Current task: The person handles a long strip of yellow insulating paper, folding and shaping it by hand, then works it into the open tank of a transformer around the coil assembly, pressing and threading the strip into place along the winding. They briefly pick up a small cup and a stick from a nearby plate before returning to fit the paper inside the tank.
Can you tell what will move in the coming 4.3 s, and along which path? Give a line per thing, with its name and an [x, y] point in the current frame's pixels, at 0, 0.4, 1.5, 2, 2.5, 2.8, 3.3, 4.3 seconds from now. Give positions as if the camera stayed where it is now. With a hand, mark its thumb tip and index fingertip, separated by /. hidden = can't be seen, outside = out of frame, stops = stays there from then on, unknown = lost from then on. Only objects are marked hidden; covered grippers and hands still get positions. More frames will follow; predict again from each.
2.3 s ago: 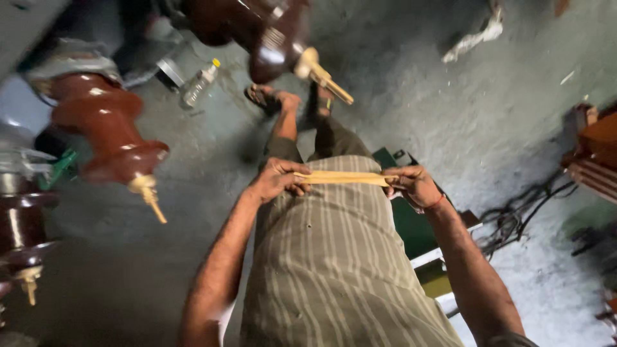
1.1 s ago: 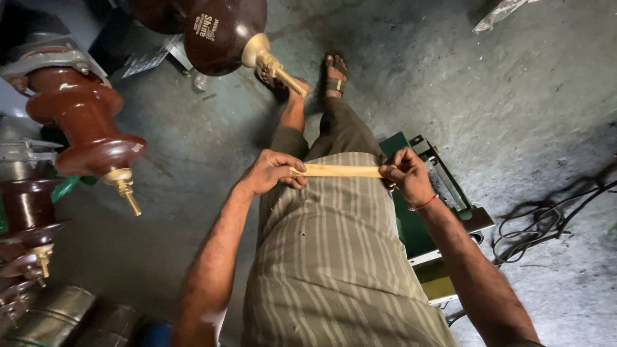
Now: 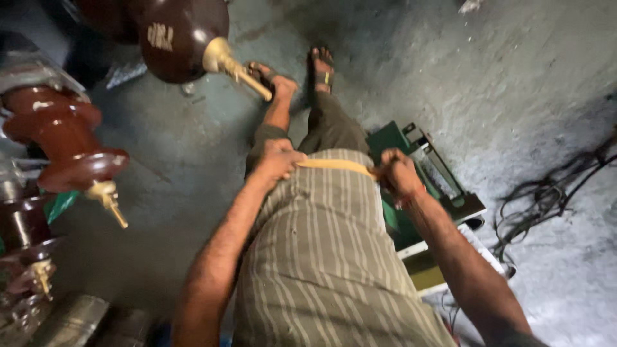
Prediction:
yellow insulating paper strip: [337, 165] [373, 169] [114, 224] [68, 204] outside [74, 188] [33, 207] [3, 213]
left hand: [304, 154]/[295, 159] [345, 156]/[331, 153] [132, 232]/[121, 206] [98, 210]/[96, 207] [17, 220]/outside [104, 213]/[88, 208] [42, 225]/[41, 223] [10, 218]/[5, 217]
right hand: [373, 167]/[384, 162] [395, 188]/[410, 186] [123, 224]/[77, 229] [12, 191]/outside outside outside outside outside

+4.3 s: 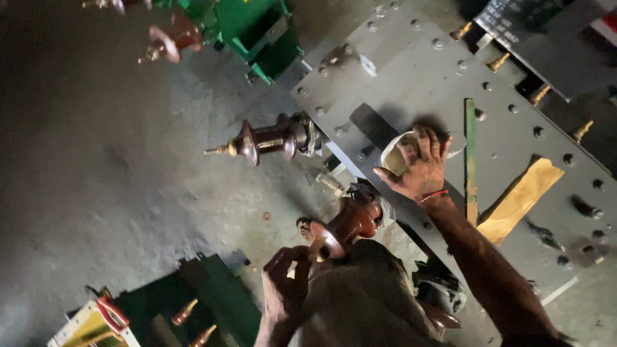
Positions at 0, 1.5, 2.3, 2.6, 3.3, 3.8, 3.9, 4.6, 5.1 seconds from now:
yellow insulating paper strip: [310, 253] [249, 279] [152, 328] [130, 277] [57, 211] outside outside outside outside
left hand: [306, 256]/[307, 251] [248, 296]/[259, 272] [146, 335]/[151, 313] [122, 271]/[123, 254] [44, 216]/[37, 208] outside outside outside outside
right hand: [377, 170]/[401, 144] [266, 288]/[237, 284] [179, 290]/[157, 293] [126, 267]/[92, 271] [42, 214]/[22, 218] outside outside outside outside

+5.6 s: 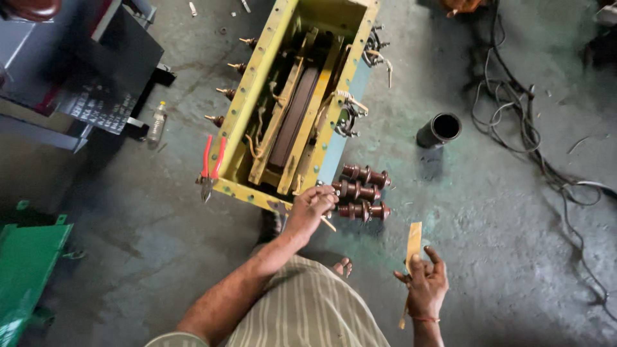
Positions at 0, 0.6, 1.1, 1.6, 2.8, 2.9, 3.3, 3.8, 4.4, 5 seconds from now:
yellow insulating paper strip: [412, 262] [340, 214] [322, 181] [329, 169] [331, 173] [333, 173] [329, 173] [320, 169] [317, 168] [322, 167]
paper-wrapped lead wire with terminal: [326, 103] [326, 103] [355, 123] [357, 134] [357, 151] [357, 150] [355, 146] stops
left hand: [330, 198]/[333, 191] [305, 103]/[309, 102] [347, 124]/[351, 112] [337, 139]/[348, 134] [341, 142]/[349, 135] [342, 142]/[351, 135] [341, 141]/[347, 139] [335, 143]/[340, 140] stops
right hand: [414, 260]/[424, 250] [340, 216]/[360, 205] [322, 178]/[335, 169] [330, 167]/[342, 157] [338, 164]/[349, 157] [339, 165]/[350, 157] [338, 163]/[349, 159] [334, 160]/[337, 161] [328, 157]/[328, 160] [333, 151]/[333, 153]

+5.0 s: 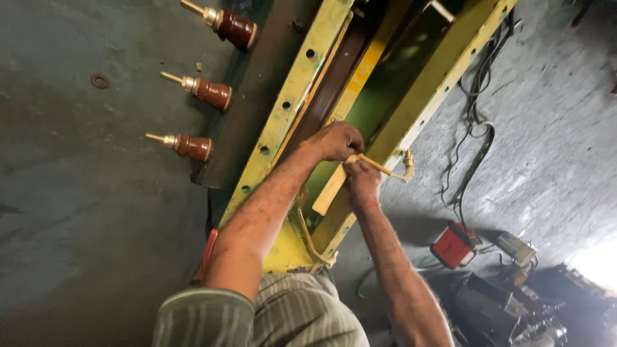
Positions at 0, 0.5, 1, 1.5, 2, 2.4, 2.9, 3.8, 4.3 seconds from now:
yellow insulating paper strip: [334, 185] [379, 131] [406, 122] [398, 129] [389, 110] [383, 121] [379, 133] [352, 160] [352, 161]
paper-wrapped lead wire with terminal: [377, 166] [368, 152] [373, 154] [368, 150] [369, 148] [384, 155] stops
left hand: [352, 153]/[359, 150] [358, 150]/[360, 148] [367, 143]/[364, 142] [371, 138]/[370, 126] [369, 150]/[373, 143] [368, 148]/[374, 145] [362, 142]/[375, 142] [365, 149]/[370, 145] [359, 148]/[371, 145]
right hand: [349, 163]/[347, 166] [384, 146]/[375, 144] [380, 165]/[385, 139] [371, 151]/[376, 121] [375, 165]/[391, 115] [399, 166]/[404, 143] [389, 171]/[416, 148] [350, 172]/[354, 161] [351, 158]/[368, 152]

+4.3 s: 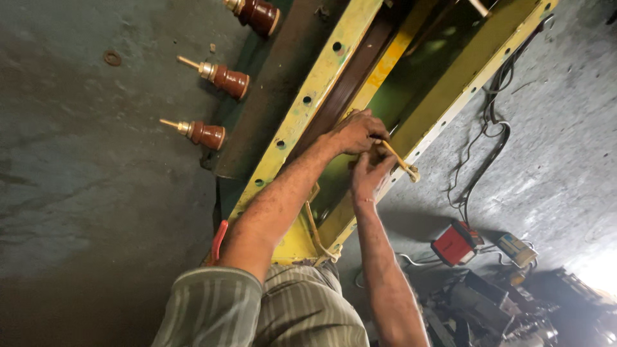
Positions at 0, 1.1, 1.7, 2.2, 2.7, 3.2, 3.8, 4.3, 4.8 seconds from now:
yellow insulating paper strip: [364, 157] [384, 164] [421, 127] [417, 130] [406, 127] [401, 131] [363, 168] [355, 165] [396, 135]
paper-wrapped lead wire with terminal: [395, 155] [390, 176] [396, 158] [395, 157] [394, 155] [396, 157] [391, 162] [379, 157] [392, 164]
left hand: [373, 143]/[386, 141] [375, 152]/[384, 149] [386, 141]/[383, 139] [388, 141]/[386, 135] [378, 151]/[385, 143] [374, 148]/[381, 145] [376, 154]/[383, 147] [366, 156]/[378, 153] [381, 149]/[381, 146]
right hand: [364, 154]/[382, 149] [390, 186]/[422, 175] [407, 176]/[422, 156] [400, 166]/[422, 146] [400, 161]/[422, 142] [353, 174]/[369, 158] [362, 173]/[372, 170] [364, 160]/[378, 161] [365, 187]/[389, 178]

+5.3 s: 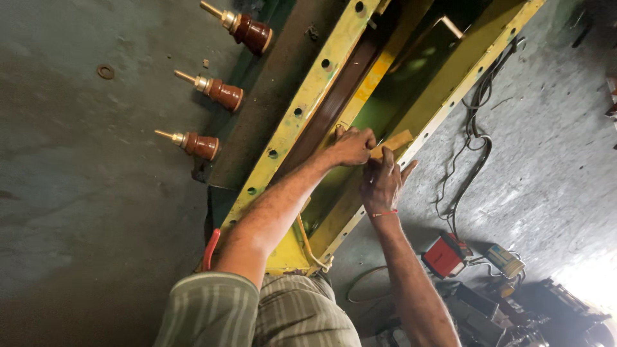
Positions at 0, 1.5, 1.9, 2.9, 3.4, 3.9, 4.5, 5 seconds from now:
yellow insulating paper strip: [391, 145] [355, 170] [380, 148] [386, 147] [377, 152] [364, 164] [356, 156] [368, 145]
paper-wrapped lead wire with terminal: [371, 161] [367, 158] [366, 156] [365, 153] [366, 155] [366, 151] [364, 149] [361, 140]
left hand: [368, 152]/[372, 143] [372, 144]/[373, 151] [368, 140]/[367, 145] [373, 160]/[371, 160] [365, 159]/[370, 150] [370, 155]/[366, 161] [368, 144]/[370, 146] [358, 138]/[363, 138]
right hand: [370, 166]/[388, 145] [365, 168]/[388, 144] [372, 164]/[398, 136] [374, 171]/[402, 144] [363, 176]/[396, 139] [369, 164]/[390, 129] [372, 170]/[383, 135] [371, 155]/[393, 125]

